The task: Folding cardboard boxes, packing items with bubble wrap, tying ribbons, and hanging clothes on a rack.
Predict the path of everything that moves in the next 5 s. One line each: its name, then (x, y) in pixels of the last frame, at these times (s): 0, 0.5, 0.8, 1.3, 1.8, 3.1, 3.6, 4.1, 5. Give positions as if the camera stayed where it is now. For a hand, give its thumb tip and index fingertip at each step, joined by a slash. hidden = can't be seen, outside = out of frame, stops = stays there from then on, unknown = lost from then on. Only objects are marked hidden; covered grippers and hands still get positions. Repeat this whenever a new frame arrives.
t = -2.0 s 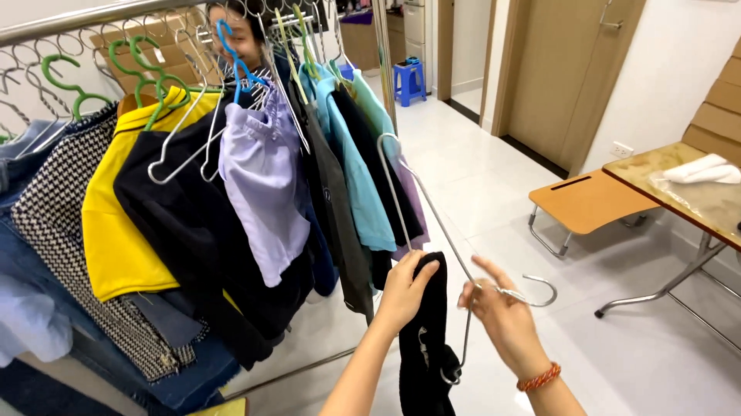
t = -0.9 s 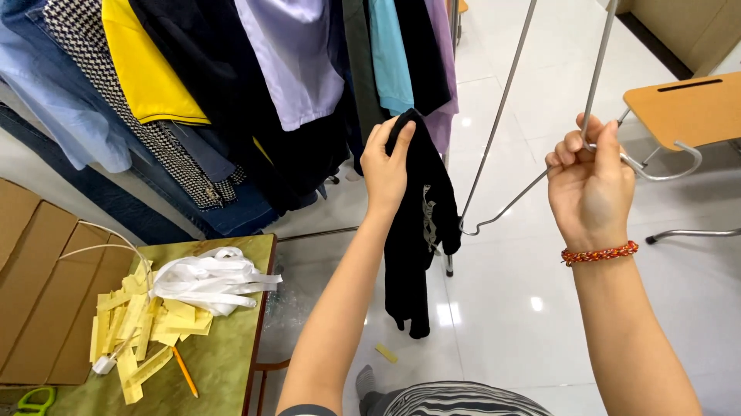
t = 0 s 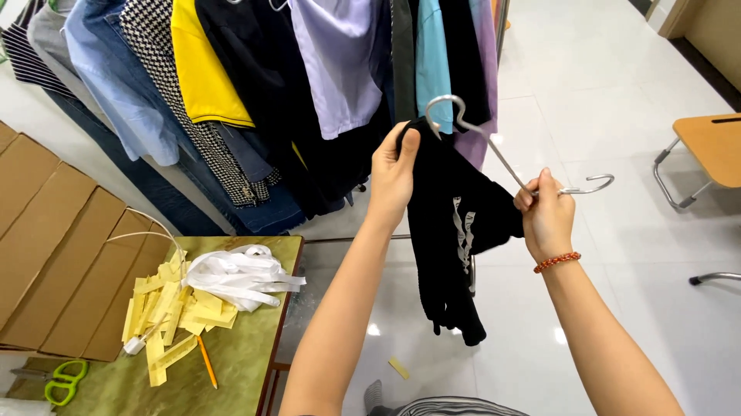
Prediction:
silver wire hanger: (509, 173) (546, 202) (492, 202) (425, 175) (418, 144) (425, 99) (344, 44) outside outside
black drawstring shorts: (452, 225) (483, 251) (485, 262) (438, 248) (421, 233) (409, 231) (351, 177) (362, 82) (365, 41)
lavender shorts: (339, 58) (339, 58) (339, 58) (339, 58) (339, 58) (364, 9) (357, 9) (351, 7) outside
left hand: (414, 132)/(427, 130) (384, 149)/(400, 149) (387, 167)/(390, 175) (387, 182)/(385, 185) (374, 141)/(378, 147) (383, 85)/(366, 59) (354, 95)/(340, 72) (348, 97)/(341, 79) (331, 37)/(317, 6)
right hand: (547, 168)/(528, 187) (554, 182)/(549, 212) (489, 200)/(494, 212) (424, 174)/(438, 190) (511, 227)/(490, 216) (460, 243)/(465, 203) (372, 162)/(370, 140) (351, 35)/(355, 4) outside

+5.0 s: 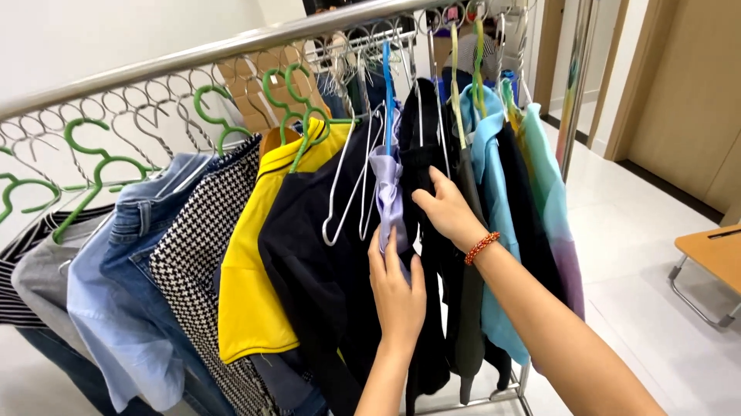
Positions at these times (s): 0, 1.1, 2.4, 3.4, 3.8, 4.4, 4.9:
black drawstring shorts: (433, 243) (452, 378) hidden hidden hidden hidden hidden
lavender shorts: (389, 196) (422, 312) hidden hidden hidden hidden hidden
left hand: (413, 258)/(395, 227) outside unknown
right hand: (417, 192)/(432, 165) outside unknown

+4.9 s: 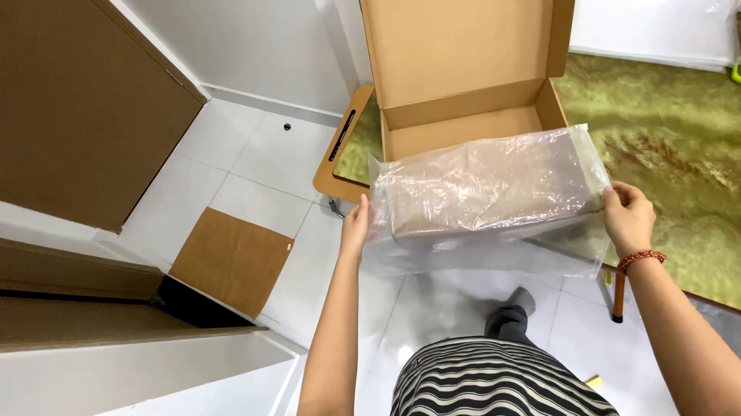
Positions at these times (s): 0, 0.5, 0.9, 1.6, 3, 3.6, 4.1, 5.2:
clear plastic zip bag: (486, 202) (487, 192) (491, 193) (489, 186) (492, 181) (512, 173) (528, 162) (524, 179)
left hand: (363, 195)/(374, 203) (355, 182)/(370, 210) (365, 190)/(362, 213) (376, 153)/(376, 159) (407, 144)/(388, 137) (598, 69)/(591, 75) (604, 46)/(597, 55) (475, 113)/(461, 112)
right hand: (609, 189)/(608, 185) (602, 161)/(599, 163) (605, 160)/(607, 154) (588, 117)/(584, 119) (585, 113)/(582, 112) (604, 81)/(596, 81) (603, 62)/(594, 68) (657, 152)/(642, 163)

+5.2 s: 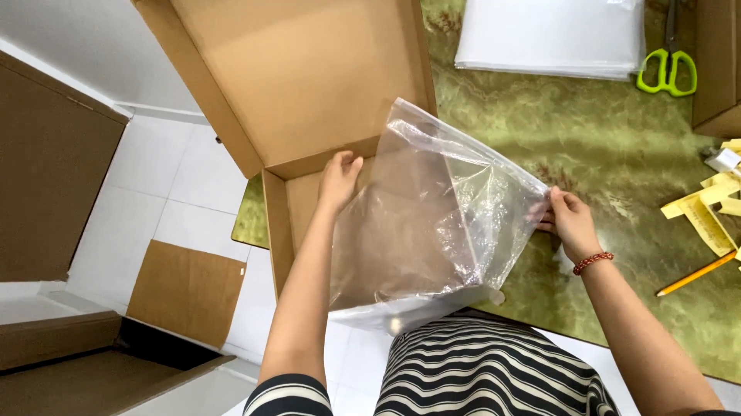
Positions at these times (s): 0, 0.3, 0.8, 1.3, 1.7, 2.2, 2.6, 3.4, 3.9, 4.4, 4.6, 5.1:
clear plastic zip bag: (428, 220) (436, 221) (425, 219) (397, 234) (399, 270) (370, 288) (378, 267) (412, 239) (411, 254) (419, 267) (420, 269) (478, 281)
left hand: (362, 159)/(352, 154) (361, 193)/(356, 188) (353, 197)/(352, 198) (316, 195)/(323, 194) (260, 235)/(263, 233) (217, 292)/(240, 258) (271, 250)/(280, 242) (317, 238)/(314, 219) (326, 256)/(321, 237) (336, 311)/(329, 294) (348, 318)/(332, 298) (411, 309)/(390, 274)
right hand: (553, 186)/(542, 194) (550, 220)/(518, 232) (491, 292)/(484, 288) (520, 286)/(510, 282) (563, 272)/(555, 279) (491, 258)/(490, 244) (469, 205)/(472, 220) (475, 177)/(476, 182) (504, 269)/(503, 270) (505, 282)/(506, 280) (498, 292)/(478, 294) (530, 317)/(523, 318)

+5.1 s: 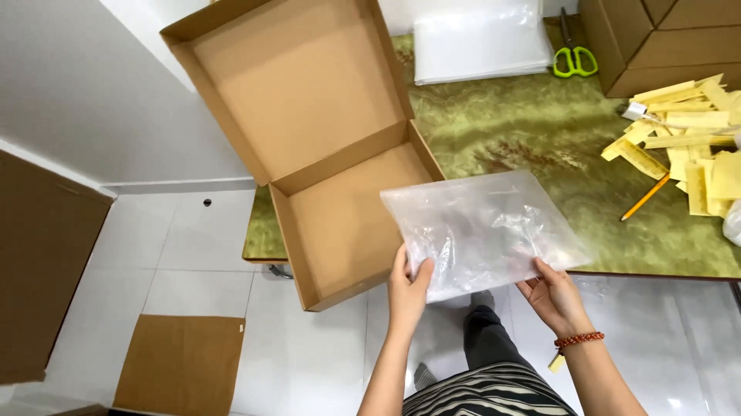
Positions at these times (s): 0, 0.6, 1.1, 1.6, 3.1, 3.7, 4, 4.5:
clear plastic zip bag: (484, 233) (532, 82) (492, 30) (487, 43) stops
cardboard box with hinged lid: (345, 162) (345, 162) (345, 162) (345, 162) (346, 155) (339, 136) (340, 135) (331, 130)
left hand: (434, 254)/(408, 237) (472, 98)/(451, 85) (464, 93)/(448, 93) (450, 101)/(447, 95) (288, 280)/(286, 273) (293, 258)/(292, 255) (291, 260)/(288, 254) (285, 258)/(285, 254)
right hand: (536, 259)/(530, 261) (567, 125)/(566, 126) (518, 57)/(516, 62) (517, 55)/(525, 67) (398, 109)/(406, 91) (383, 69)/(399, 60) outside outside

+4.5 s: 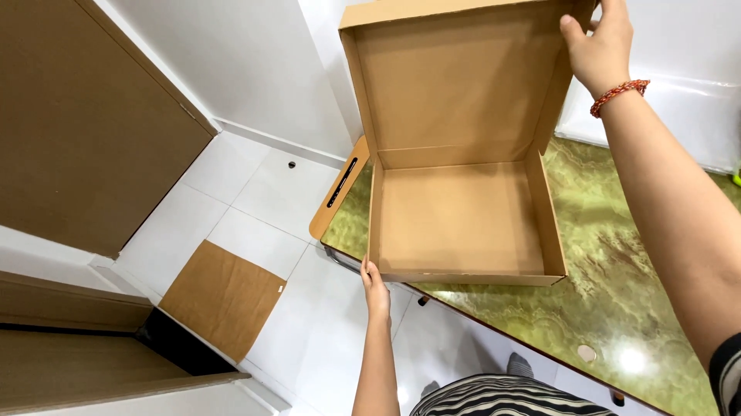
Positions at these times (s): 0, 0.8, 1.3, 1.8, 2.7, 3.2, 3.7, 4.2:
cardboard box with hinged lid: (457, 156) (461, 155) (469, 200) (469, 209) (488, 218) (559, 217) (592, 213) (599, 213)
left hand: (368, 262)/(365, 255) (367, 262)/(367, 255) (371, 258)/(372, 250) (358, 276)/(369, 265) (348, 246)/(378, 230) (380, 193)/(392, 178) (406, 175)/(430, 155) (408, 177)/(429, 150)
right hand: (568, 16)/outside (598, 31)/(601, 17) (620, 187)/(610, 167) (570, 291)/(572, 281) (610, 280)/(611, 267) outside outside outside

